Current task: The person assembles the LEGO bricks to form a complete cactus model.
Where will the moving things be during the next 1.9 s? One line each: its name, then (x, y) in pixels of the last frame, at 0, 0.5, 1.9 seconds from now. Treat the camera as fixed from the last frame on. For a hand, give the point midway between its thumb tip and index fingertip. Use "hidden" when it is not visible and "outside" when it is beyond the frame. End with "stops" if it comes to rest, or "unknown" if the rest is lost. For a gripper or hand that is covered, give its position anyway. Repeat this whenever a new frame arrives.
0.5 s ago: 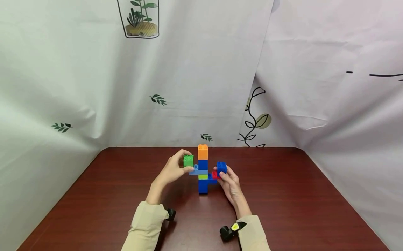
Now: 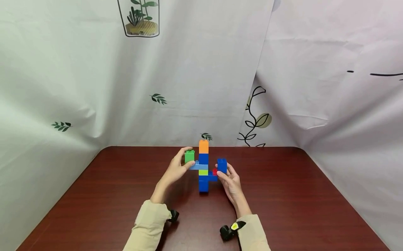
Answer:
left hand: (191, 156) (193, 156) (188, 165)

